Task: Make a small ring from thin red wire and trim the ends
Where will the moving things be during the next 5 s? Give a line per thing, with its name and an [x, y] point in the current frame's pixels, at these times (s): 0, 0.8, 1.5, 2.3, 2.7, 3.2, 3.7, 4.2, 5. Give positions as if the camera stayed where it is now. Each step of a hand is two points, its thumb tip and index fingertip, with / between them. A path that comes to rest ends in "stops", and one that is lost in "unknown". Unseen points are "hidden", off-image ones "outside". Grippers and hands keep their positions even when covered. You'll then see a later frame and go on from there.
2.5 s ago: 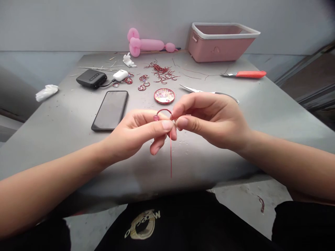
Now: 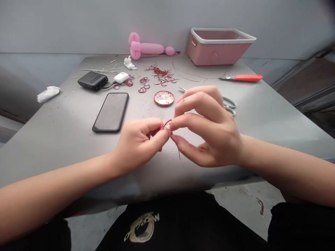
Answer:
red wire ring with pink bead: [167, 125] [165, 123] [166, 127] [166, 122] [166, 120] [167, 118] [162, 119] [170, 126] [166, 124]
left hand: [168, 129]/[160, 148] [164, 129]/[156, 145] [164, 132]/[154, 148] [166, 127]/[158, 146] [172, 129]/[170, 145] [172, 127]/[173, 143] [163, 122]/[157, 139] [176, 133]/[176, 147] [169, 128]/[160, 147]
right hand: [175, 134]/[172, 134] [172, 125]/[169, 127] [173, 129]/[169, 134] [173, 125]/[173, 126] [172, 129]/[174, 126] [172, 121]/[172, 119] [175, 117]/[165, 118] [173, 125]/[171, 129] [171, 129]/[171, 127]

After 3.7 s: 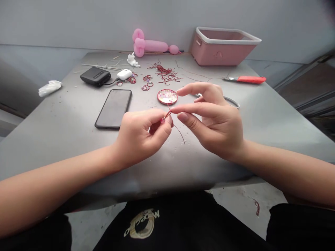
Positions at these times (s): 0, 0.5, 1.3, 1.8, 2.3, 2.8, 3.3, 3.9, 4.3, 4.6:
red wire ring with pink bead: [167, 116] [175, 123] [171, 122] [174, 123] [173, 119] [169, 117] [170, 119] [170, 121] [168, 119] [172, 121]
left hand: [168, 120]/[160, 137] [181, 131]/[180, 145] [173, 126]/[164, 144] [173, 129]/[170, 146] [179, 127]/[182, 142] [168, 120]/[159, 136] [174, 125]/[171, 141] [172, 127]/[166, 143] [174, 125]/[167, 143] [176, 131]/[175, 148]
right hand: [180, 114]/[170, 115] [179, 123]/[176, 127] [176, 126]/[177, 124] [179, 129]/[184, 131] [189, 124]/[194, 132] [180, 123]/[182, 122] [210, 92]/[203, 100] [181, 122]/[181, 120] [181, 133]/[178, 125] [183, 130]/[183, 129]

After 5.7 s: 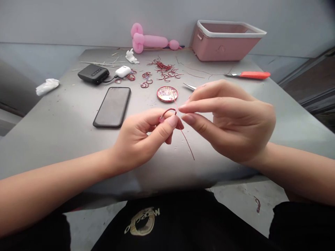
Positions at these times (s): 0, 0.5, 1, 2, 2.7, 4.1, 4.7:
red wire ring with pink bead: [169, 115] [171, 121] [173, 125] [175, 122] [172, 119] [177, 120] [172, 117]
left hand: [175, 119]/[176, 136] [180, 126]/[172, 146] [182, 131]/[170, 150] [189, 132]/[177, 146] [175, 126]/[167, 144] [185, 131]/[189, 149] [177, 124]/[180, 143]
right hand: [185, 116]/[183, 118] [178, 127]/[178, 123] [177, 128]/[181, 123] [176, 125]/[179, 128] [172, 119]/[176, 119] [186, 126]/[188, 131] [182, 118]/[175, 117]

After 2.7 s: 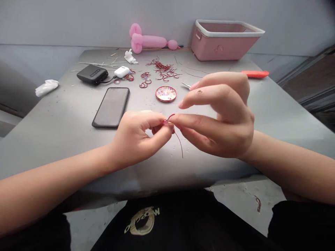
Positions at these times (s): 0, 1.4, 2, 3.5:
left hand: [173, 126]/[165, 144] [183, 130]/[187, 149] [175, 124]/[177, 142] [173, 119]/[168, 140]
right hand: [170, 119]/[174, 119] [183, 126]/[185, 131] [179, 118]/[173, 117] [179, 114]/[176, 116]

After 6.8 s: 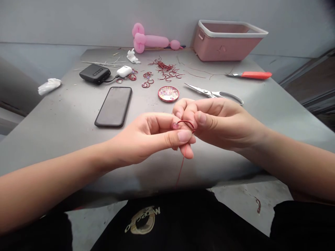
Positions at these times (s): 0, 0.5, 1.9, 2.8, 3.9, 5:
red wire ring with pink bead: [185, 126] [175, 108] [180, 120] [178, 118] [176, 111] [170, 113]
left hand: [194, 135]/[190, 145] [183, 115]/[175, 126] [186, 124]/[178, 138] [182, 124]/[173, 134] [187, 121]/[175, 136] [179, 119]/[171, 125]
right hand: [194, 119]/[194, 134] [183, 111]/[183, 110] [184, 123]/[185, 125] [182, 126]/[189, 129] [185, 118]/[184, 122] [177, 111]/[176, 113]

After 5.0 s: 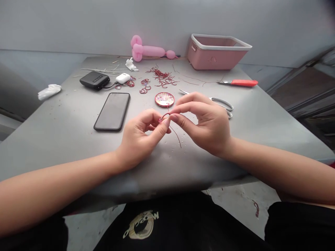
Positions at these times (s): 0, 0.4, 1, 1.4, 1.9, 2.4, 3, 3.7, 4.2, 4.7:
red wire ring with pink bead: [165, 118] [169, 123] [170, 120] [171, 120] [162, 112] [171, 124] [168, 117] [169, 121] [161, 110] [167, 119]
left hand: [173, 123]/[167, 129] [175, 129]/[172, 133] [177, 126]/[171, 134] [177, 127]/[172, 135] [171, 119]/[162, 130] [168, 128]/[163, 136] [175, 123]/[163, 134] [186, 129]/[167, 141] [174, 115]/[164, 125] [179, 124]/[164, 135]
right hand: [172, 116]/[171, 118] [176, 122]/[173, 123] [174, 121]/[173, 122] [172, 123]/[175, 126] [179, 111]/[176, 109] [172, 126]/[177, 130] [176, 121]/[177, 123] [175, 119]/[173, 124] [170, 120]/[170, 108] [170, 123]/[167, 121]

